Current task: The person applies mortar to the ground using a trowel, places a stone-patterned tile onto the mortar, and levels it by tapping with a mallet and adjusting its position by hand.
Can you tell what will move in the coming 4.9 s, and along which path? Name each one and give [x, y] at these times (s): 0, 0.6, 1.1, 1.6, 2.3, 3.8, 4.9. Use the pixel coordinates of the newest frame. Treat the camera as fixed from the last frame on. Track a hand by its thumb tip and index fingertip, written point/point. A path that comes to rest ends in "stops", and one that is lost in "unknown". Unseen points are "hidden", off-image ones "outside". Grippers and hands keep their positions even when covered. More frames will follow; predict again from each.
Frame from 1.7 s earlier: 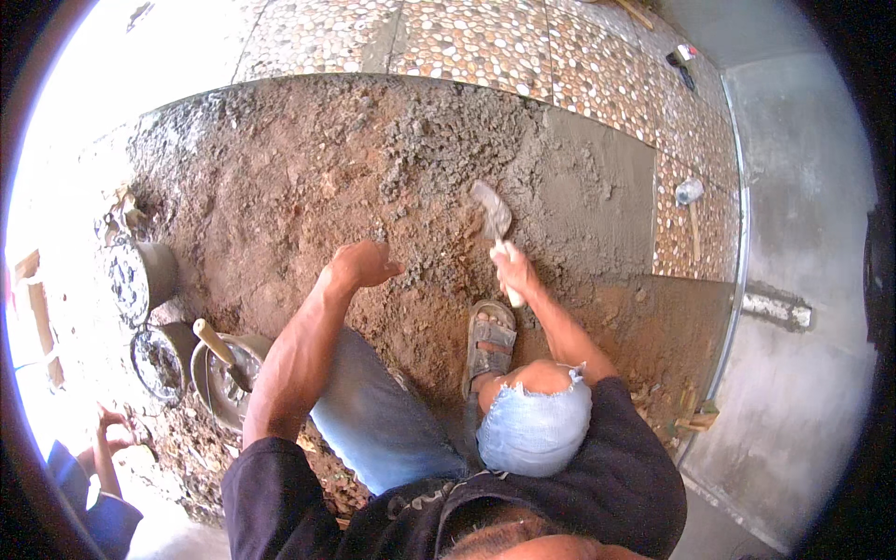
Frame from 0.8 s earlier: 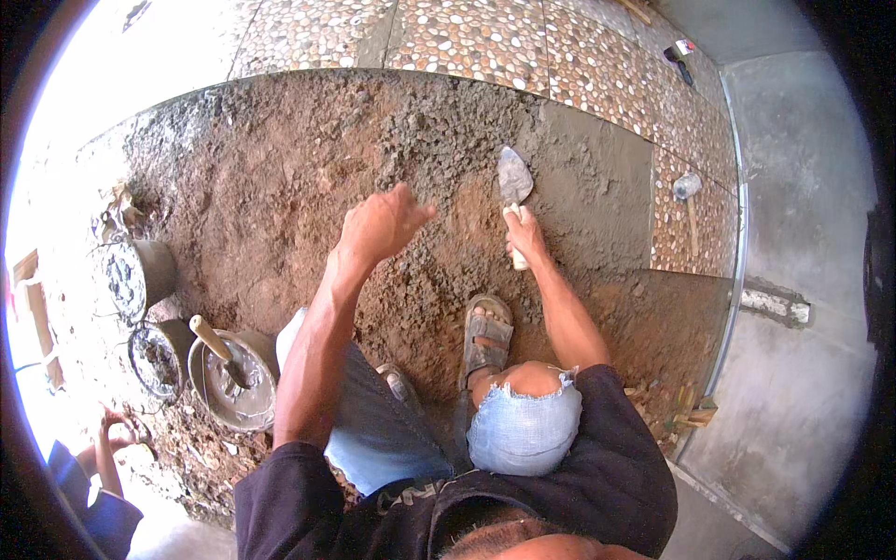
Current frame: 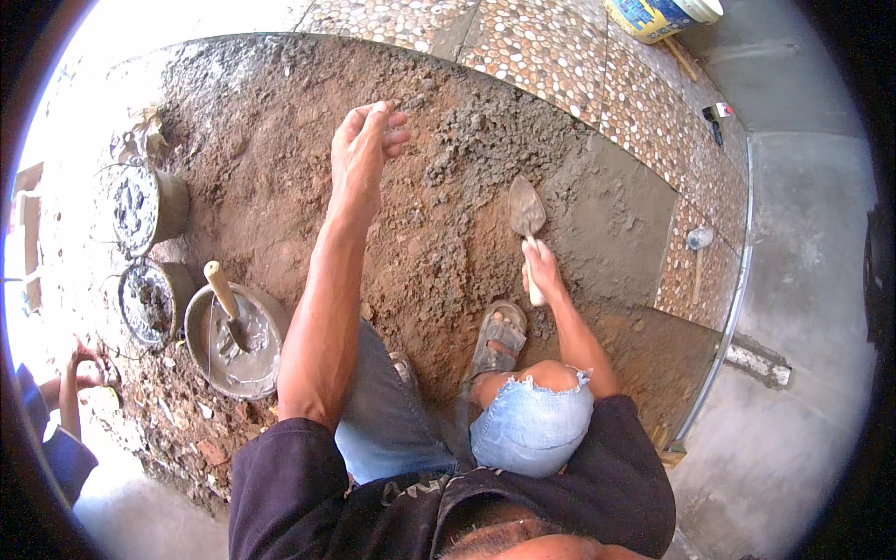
steel trowel with pale wooden handle: [526, 214] [460, 238] [448, 255] [449, 261] [452, 246] [418, 226] [479, 236]
left hand: [370, 108]/[380, 110] [382, 107]/[395, 111] [351, 114]/[366, 116] [346, 113]/[363, 115] [358, 115]/[372, 115] [362, 114]/[376, 113] [533, 230]/[528, 215]
right hand: [512, 252]/[513, 259] [469, 278]/[475, 275] [466, 271]/[472, 267] [470, 286]/[475, 278] [461, 289]/[468, 289] [440, 262]/[448, 258] [497, 282]/[498, 272]

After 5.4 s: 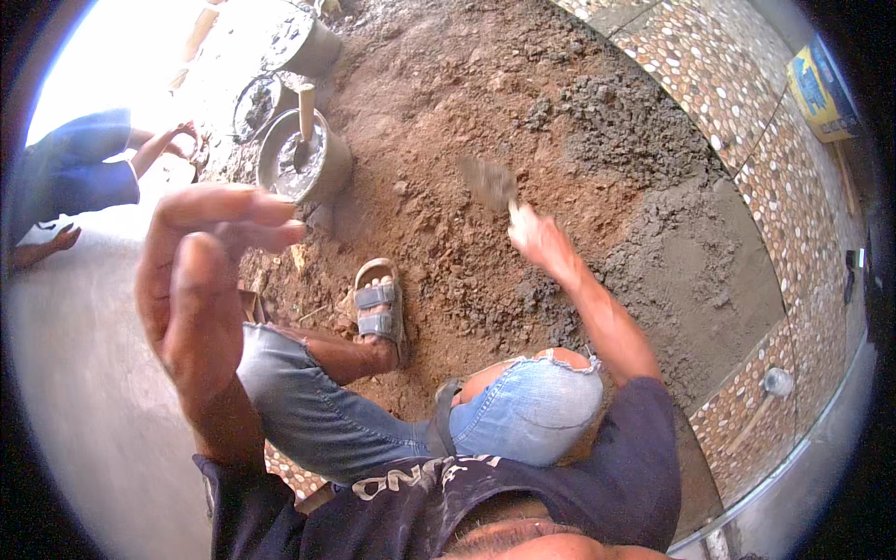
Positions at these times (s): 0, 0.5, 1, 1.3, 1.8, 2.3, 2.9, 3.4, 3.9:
steel trowel with pale wooden handle: [494, 185] [451, 275] [461, 276] [494, 187] [496, 162] [515, 213] [495, 263] [577, 251] [599, 263]
left hand: [174, 241]/[238, 188] [392, 145]/[409, 126] [340, 183]/[381, 155] [302, 172]/[345, 146] [255, 131]/[292, 112] [270, 152]/[318, 134] [273, 160]/[311, 138] [272, 183]/[312, 157] [291, 181]/[331, 158]
right hand: [512, 245]/[510, 224] [494, 294]/[493, 281] [491, 306]/[494, 292] [503, 216]/[508, 206] [504, 209]/[508, 198] [529, 270]/[529, 252] [534, 309]/[533, 292] [584, 310]/[589, 286] [582, 319]/[597, 301]

